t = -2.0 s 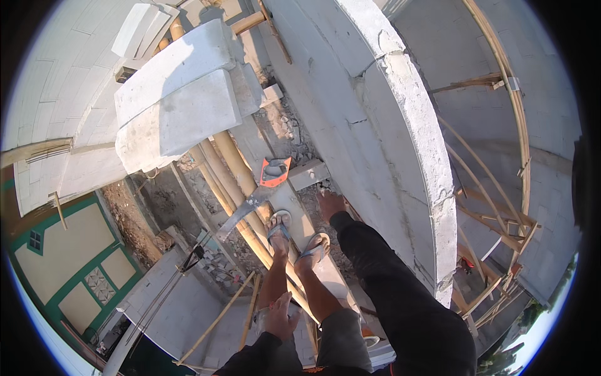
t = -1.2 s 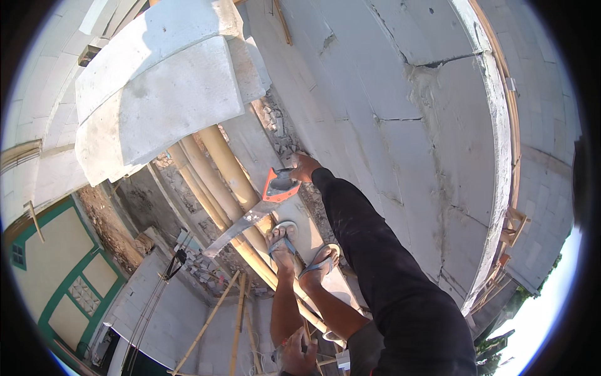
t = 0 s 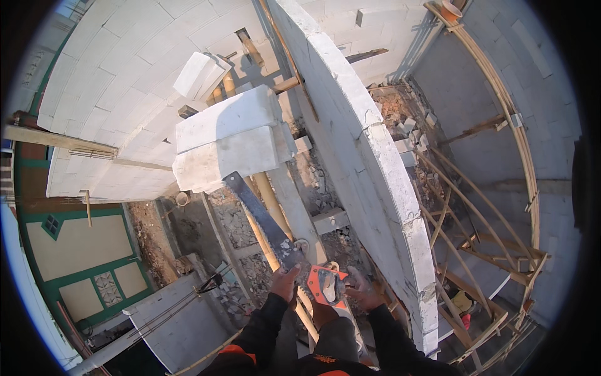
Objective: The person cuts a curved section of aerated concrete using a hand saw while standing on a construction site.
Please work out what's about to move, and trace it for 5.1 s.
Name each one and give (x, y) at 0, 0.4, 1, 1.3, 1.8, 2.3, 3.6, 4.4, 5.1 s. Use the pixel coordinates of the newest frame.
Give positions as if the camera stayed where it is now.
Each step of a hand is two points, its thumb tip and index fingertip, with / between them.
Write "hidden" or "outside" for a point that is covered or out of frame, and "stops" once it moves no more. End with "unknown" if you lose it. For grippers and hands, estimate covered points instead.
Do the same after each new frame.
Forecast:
hand saw with orange handle: (286, 249) (361, 254) (386, 208) (376, 181) (370, 155) (367, 149) (348, 177) (348, 149) (291, 185)
left hand: (299, 271)/(299, 264) (355, 284)/(357, 278) unknown
right hand: (343, 289)/(344, 273) (374, 305)/(368, 299) (386, 249)/(379, 249) (376, 209)/(366, 218) (362, 200)/(350, 209) (352, 188)/(339, 195) (328, 225)/(326, 221) (305, 181)/(300, 181) (264, 204)/(260, 203)

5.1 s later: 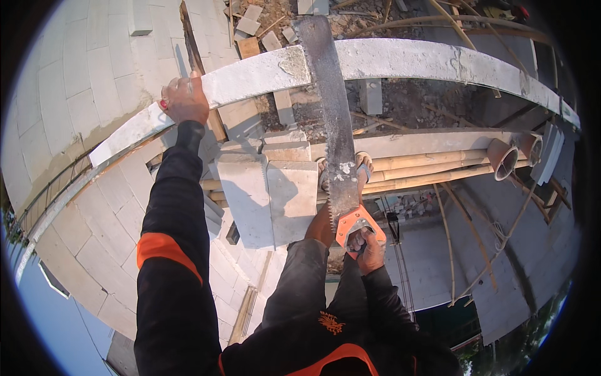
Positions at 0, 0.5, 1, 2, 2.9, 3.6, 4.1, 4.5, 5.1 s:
hand saw with orange handle: (343, 167) (329, 149) (326, 136) (316, 125) (301, 134) (311, 159) (317, 110) (309, 157) (325, 148)
left hand: (191, 86)/(189, 74) (198, 80)/(190, 82) (199, 79)/(189, 80) (197, 79)/(188, 80) (188, 76)/(182, 83) (196, 79)/(188, 81) (199, 75)/(190, 76) stops
right hand: (362, 224)/(359, 226) (353, 212)/(351, 218) (350, 208)/(347, 214) (337, 203)/(336, 204) (319, 198)/(317, 180) (323, 209)/(326, 195) (329, 165)/(325, 160) (312, 208)/(314, 200) (326, 197)/(321, 191)

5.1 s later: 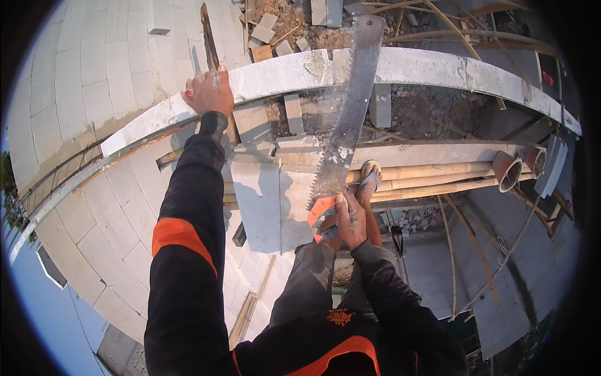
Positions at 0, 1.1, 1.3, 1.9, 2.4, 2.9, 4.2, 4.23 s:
hand saw with orange handle: (341, 150) (335, 121) (341, 170) (405, 159) (431, 138) (433, 137) (436, 104) (434, 103)
left hand: (225, 71)/(215, 72) (226, 68)/(216, 70) (227, 73)/(216, 73) (270, 168)/(247, 169) (277, 160)/(249, 170) (217, 72)/(205, 69) (208, 71)/(203, 67) (209, 69)/(203, 66)
right hand: (340, 197)/(335, 192) (343, 177)/(339, 171) (349, 215)/(347, 211) (413, 226)/(415, 217) (467, 242)/(455, 204) (487, 233)/(474, 204) (468, 197)/(474, 175) (466, 197)/(471, 175)

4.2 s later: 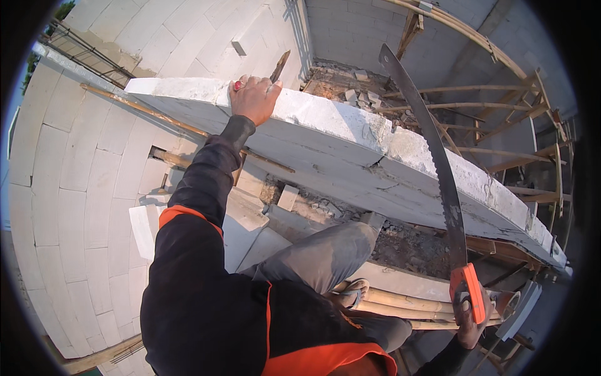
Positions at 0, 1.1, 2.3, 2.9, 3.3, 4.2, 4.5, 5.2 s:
hand saw with orange handle: (454, 211) (331, 198) (323, 203) (330, 164) (330, 156) (349, 178) (352, 164) (371, 248)
left hand: (273, 89)/(268, 84) (249, 86)/(251, 85) (251, 83)/(252, 81) (253, 84)/(257, 81) (252, 83)/(256, 80) (254, 79)/(253, 77) stops
right hand: (464, 304)/(468, 288) (326, 288)/(343, 262) (321, 290)/(330, 262) (322, 265)/(332, 232) (322, 256)/(333, 225) (336, 271)/(350, 241) (334, 262)/(351, 231) (381, 334)/(376, 324)

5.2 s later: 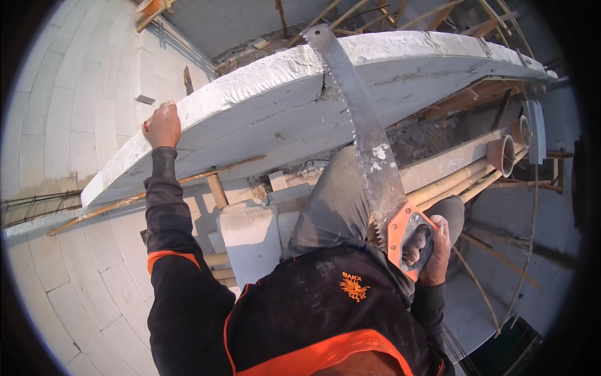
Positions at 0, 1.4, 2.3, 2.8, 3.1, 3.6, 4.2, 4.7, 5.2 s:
hand saw with orange handle: (377, 158) (337, 136) (330, 115) (328, 102) (333, 106) (338, 107) (348, 123) (334, 117) (296, 147)
left hand: (172, 106)/(169, 104) (162, 113)/(158, 115) (163, 110)/(158, 115) (163, 109)/(161, 114) (150, 104)/(145, 105) (489, 232)/(527, 300) (196, 68)/(266, 46) (161, 110)/(156, 112) (165, 108)/(162, 110)
right hand: (444, 221)/(433, 217) (408, 208)/(397, 209) (390, 188)/(383, 191) (387, 170)/(381, 172) (387, 172)/(376, 169) (402, 173)/(383, 171) (407, 198)/(396, 190) (388, 194)/(381, 190) (367, 206)/(360, 201)

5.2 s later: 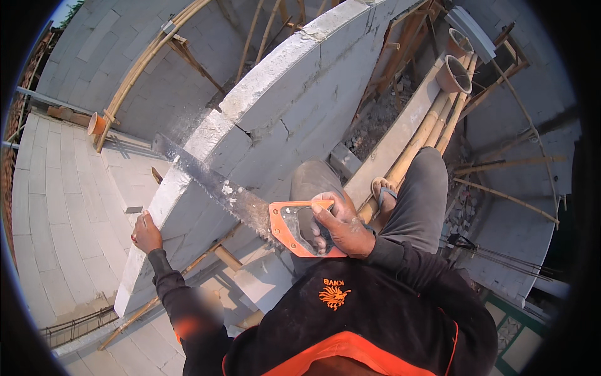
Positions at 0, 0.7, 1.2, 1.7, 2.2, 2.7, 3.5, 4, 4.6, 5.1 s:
hand saw with orange handle: (237, 199) (277, 152) (263, 160) (274, 146) (285, 135) (247, 156) (219, 171) (235, 161) (286, 122) (303, 98)
left hand: (145, 217)/(144, 219) (151, 217)/(147, 218) (145, 219)/(142, 220) (315, 180)/(314, 174) (260, 185)/(249, 171) (148, 222)/(142, 223) (149, 223)/(143, 222) (150, 223)/(145, 222) (183, 275)/(166, 277) (279, 274)/(257, 267)
right hand: (318, 212)/(316, 210) (354, 183)/(348, 189) (345, 186)/(339, 194) (348, 214)/(357, 178) (340, 192)/(332, 161) (306, 204)/(288, 179) (291, 216)/(271, 196) (297, 209)/(280, 189) (325, 175)/(314, 181) (325, 163)/(318, 167)

